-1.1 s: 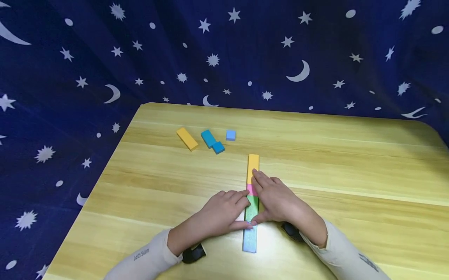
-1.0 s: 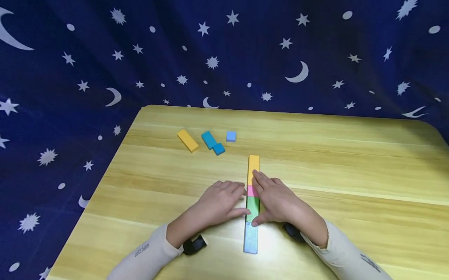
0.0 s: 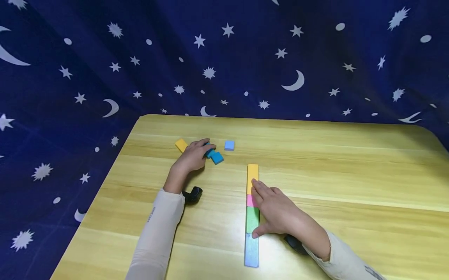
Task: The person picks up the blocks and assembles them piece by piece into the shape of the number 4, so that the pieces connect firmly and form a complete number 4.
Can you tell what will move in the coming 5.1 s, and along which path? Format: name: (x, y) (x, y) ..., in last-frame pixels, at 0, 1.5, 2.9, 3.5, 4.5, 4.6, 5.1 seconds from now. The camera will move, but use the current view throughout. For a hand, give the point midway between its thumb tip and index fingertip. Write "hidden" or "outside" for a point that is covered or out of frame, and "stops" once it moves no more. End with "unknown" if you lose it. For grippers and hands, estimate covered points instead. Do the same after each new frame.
teal rectangular block: (209, 151) (220, 191) (234, 198) stops
left hand: (214, 151) (230, 192) (246, 198) (246, 198) (247, 199) (246, 197) (231, 175)

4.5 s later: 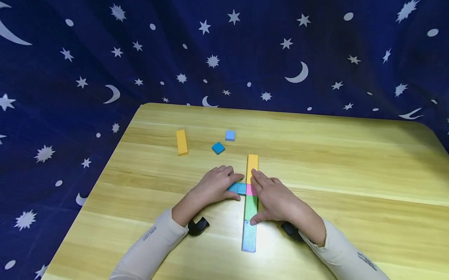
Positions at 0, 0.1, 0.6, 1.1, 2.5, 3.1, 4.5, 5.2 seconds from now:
small teal square block: (218, 148) (218, 148) (218, 148) (219, 148) (215, 177) (216, 181) stops
left hand: (247, 190) (247, 187) (233, 166) (232, 154) (221, 182) (223, 182) (225, 178) (225, 179)

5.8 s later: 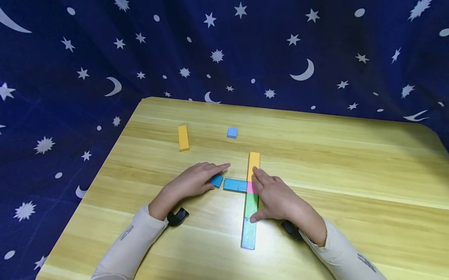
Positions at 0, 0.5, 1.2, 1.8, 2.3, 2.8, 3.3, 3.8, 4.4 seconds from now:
long orange block: (183, 138) (183, 138) (183, 138) (183, 138) (183, 138) (210, 147) (222, 152) (226, 157) (226, 159)
left hand: (227, 177) (227, 178) (225, 183) (221, 175) (197, 151) (218, 163) (227, 169) (229, 176) (229, 178)

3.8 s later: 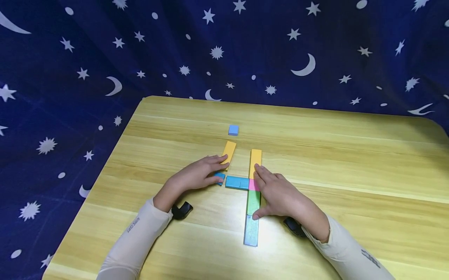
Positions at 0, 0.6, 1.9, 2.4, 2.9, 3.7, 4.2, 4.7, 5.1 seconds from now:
left hand: (231, 174) (230, 176) (230, 176) (230, 176) (230, 176) (230, 177) (230, 177) (233, 166) (241, 137)

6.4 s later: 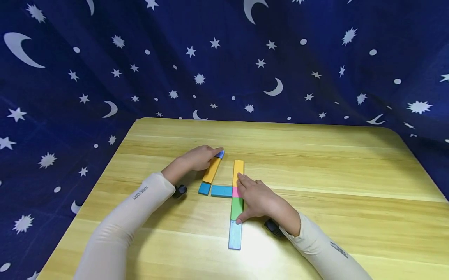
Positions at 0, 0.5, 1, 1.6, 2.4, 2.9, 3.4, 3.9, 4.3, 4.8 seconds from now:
left hand: (222, 154) (221, 154) (222, 155) (223, 157) (221, 163) (219, 170) (213, 181) stops

